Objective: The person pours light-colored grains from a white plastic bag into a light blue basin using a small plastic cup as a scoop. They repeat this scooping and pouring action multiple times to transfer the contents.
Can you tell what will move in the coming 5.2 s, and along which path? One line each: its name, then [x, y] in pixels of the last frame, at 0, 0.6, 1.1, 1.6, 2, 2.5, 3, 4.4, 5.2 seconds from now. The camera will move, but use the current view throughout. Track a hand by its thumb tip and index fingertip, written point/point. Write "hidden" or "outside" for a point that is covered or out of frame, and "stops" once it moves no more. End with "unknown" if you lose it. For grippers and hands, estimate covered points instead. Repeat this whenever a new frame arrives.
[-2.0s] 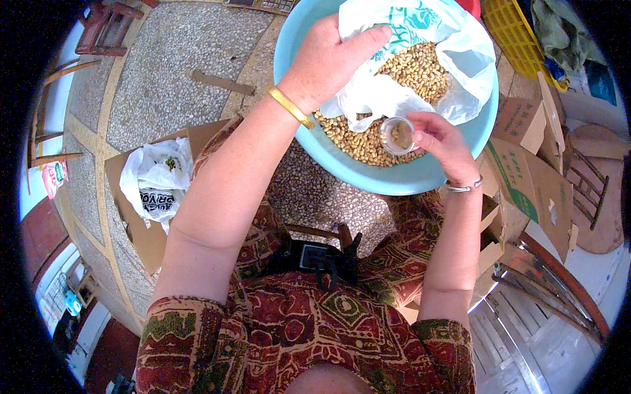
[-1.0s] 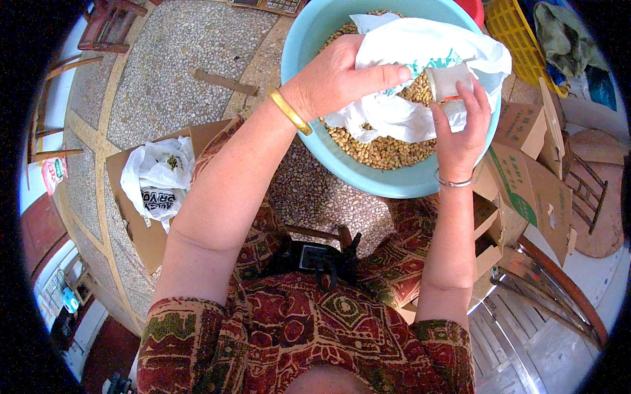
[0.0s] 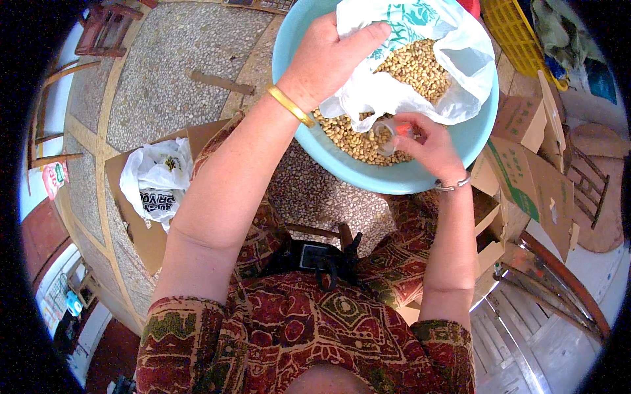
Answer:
small clear plastic cup with orange label: [392, 135] [433, 83] [438, 73] [394, 136] [389, 130] [427, 104] [435, 74] [395, 135] [436, 68]
left hand: [386, 30]/[394, 17] [396, 74]/[400, 55] [391, 75]/[398, 51] [385, 35]/[395, 19] [387, 37]/[396, 21] [394, 58]/[397, 45] [395, 64]/[401, 51] [375, 25]/[383, 10] [383, 43]/[389, 33]
right hand: [395, 141]/[400, 119] [437, 94]/[452, 80] [428, 99]/[447, 74] [402, 145]/[405, 117] [384, 143]/[390, 118] [444, 108]/[440, 95] [426, 99]/[442, 74] [412, 132]/[409, 116] [428, 97]/[444, 72]

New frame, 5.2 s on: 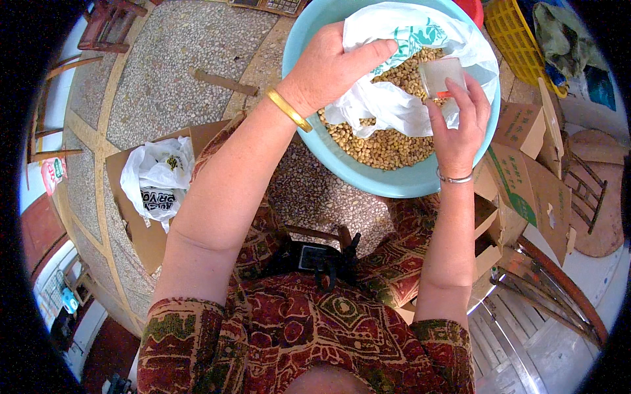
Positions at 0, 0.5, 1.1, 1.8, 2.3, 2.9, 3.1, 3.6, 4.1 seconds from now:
small clear plastic cup with orange label: [443, 78] [395, 139] [393, 142] [434, 75] [389, 150] [375, 139] stops
white plastic bag with green print: [412, 69] [411, 67] [413, 67] [418, 71] [418, 67] [427, 74] [412, 70] [414, 63] [417, 66]
left hand: [394, 52]/[399, 42] [375, 30]/[382, 20] [378, 30]/[387, 18] [390, 51]/[394, 42] [379, 28]/[381, 19] [397, 68]/[388, 40] [379, 78]/[370, 44] [358, 45]/[354, 27] [344, 10]/outside
right hand: [432, 104]/[449, 81] [402, 150]/[406, 125] [410, 138]/[406, 124] [426, 102]/[442, 78] [403, 152]/[403, 133] [456, 112]/[486, 96] [456, 100]/[486, 85] [497, 98]/[489, 83] [507, 109]/[498, 89]

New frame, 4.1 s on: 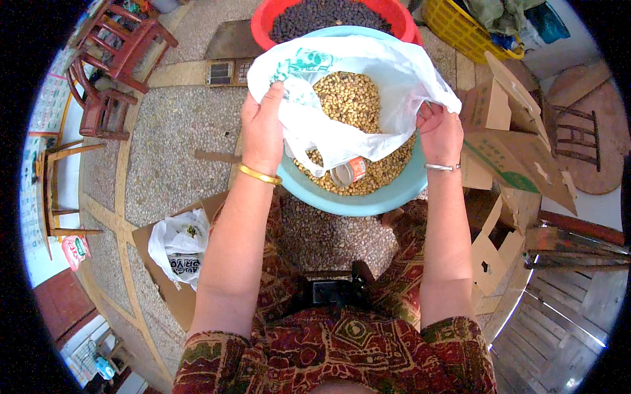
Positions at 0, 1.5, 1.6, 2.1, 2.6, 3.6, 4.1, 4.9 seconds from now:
white plastic bag with green print: [351, 100] [338, 94] [341, 92] [342, 97] [339, 92] [334, 91] [347, 84] [373, 74]
left hand: [278, 83]/[283, 71] [254, 80]/[264, 69] [257, 80]/[267, 68] [258, 81]/[268, 68] [270, 74]/[280, 63] [349, 119]/[343, 90] [335, 111]/[332, 74] [305, 94]/[296, 69]
right hand: [447, 98]/[434, 85] [393, 120]/[393, 113] [389, 123]/[389, 116] [369, 144]/[369, 134] [392, 117]/[407, 109] [351, 150]/[346, 140] [344, 141]/[365, 101] [383, 70]/[384, 58]

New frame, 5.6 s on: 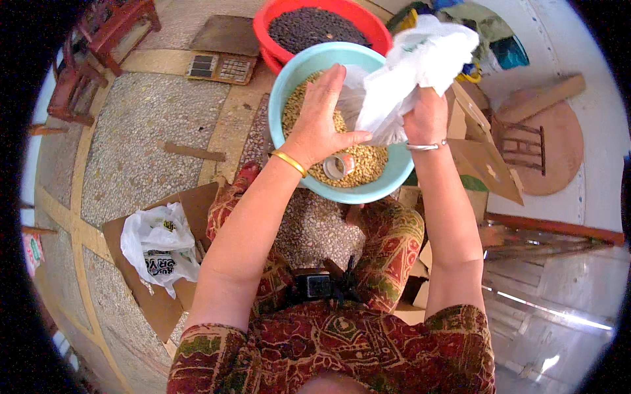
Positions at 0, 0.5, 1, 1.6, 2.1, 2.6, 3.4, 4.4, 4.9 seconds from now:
white plastic bag with green print: [402, 81] [507, 271] [471, 257] [412, 287] [417, 287] [414, 282] [406, 309] [406, 309] hidden
white plastic bag with black and yellow print: [161, 246] [161, 246] [161, 246] [161, 246] [161, 246] [161, 246] [154, 243] [112, 229] [356, 227]
left hand: [364, 134]/[342, 68] [338, 101]/[330, 69] [323, 119]/[326, 98] [251, 118]/[253, 102] [236, 127]/[238, 117] [267, 136]/[273, 127] [155, 216]/[137, 207] [97, 244]/[86, 235] [337, 254]/[365, 251]
right hand: [424, 65]/[415, 54] [514, 118]/[498, 103] [485, 257]/[486, 247] [426, 288]/[426, 285] [423, 295]/[422, 291] [401, 281]/[401, 278] [427, 192]/[430, 183] [420, 196]/[419, 187] [398, 232]/[368, 195]

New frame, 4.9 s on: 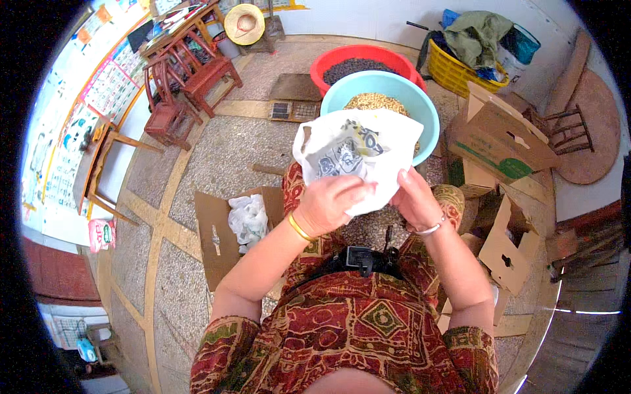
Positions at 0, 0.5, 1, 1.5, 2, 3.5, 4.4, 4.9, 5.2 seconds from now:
white plastic bag with black and yellow print: [357, 158] [364, 142] [393, 155] [379, 149] [369, 147] [378, 149] [383, 167] [368, 138] [371, 133]
left hand: [357, 198]/[372, 184] [375, 206]/[394, 180] [338, 144]/[330, 115] [322, 116]/[328, 116] [317, 104]/[334, 103] [316, 138]/[318, 127] [328, 146]/[323, 120] [324, 122]/[332, 126] [321, 127]/[330, 130]
right hand: [401, 171]/[383, 157] [415, 156]/[407, 141] [439, 162]/[428, 144] [441, 152]/[446, 145] [407, 169]/[401, 153] [439, 141]/[437, 126] [446, 117]/[426, 120] [455, 109]/[442, 102] [411, 150]/[411, 139]

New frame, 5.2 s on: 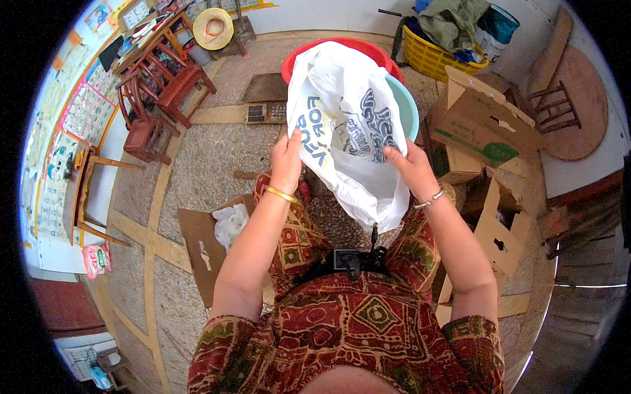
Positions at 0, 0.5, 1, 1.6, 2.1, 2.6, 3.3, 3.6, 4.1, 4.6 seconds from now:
white plastic bag with black and yellow print: [345, 133] [353, 138] [360, 163] [370, 167] [350, 135] [324, 87] [343, 93] [345, 92] [349, 91] [342, 86]
left hand: [294, 131]/[305, 133] [279, 158]/[265, 142] [312, 142]/[311, 115] [332, 141]/[329, 144] [288, 122]/[302, 127] [263, 104]/[281, 96] [285, 105]/[298, 99] [288, 108]/[303, 102] [325, 126]/[319, 113] [304, 114]/[299, 103]
right hand: [389, 146]/[389, 134] [415, 118]/[405, 114] [383, 121]/[370, 120] [391, 104]/[393, 81] [409, 131]/[407, 119] [396, 124]/[393, 130] [372, 120]/[379, 114] [348, 122]/[346, 116] [335, 131]/[335, 125] [374, 106]/[366, 119]

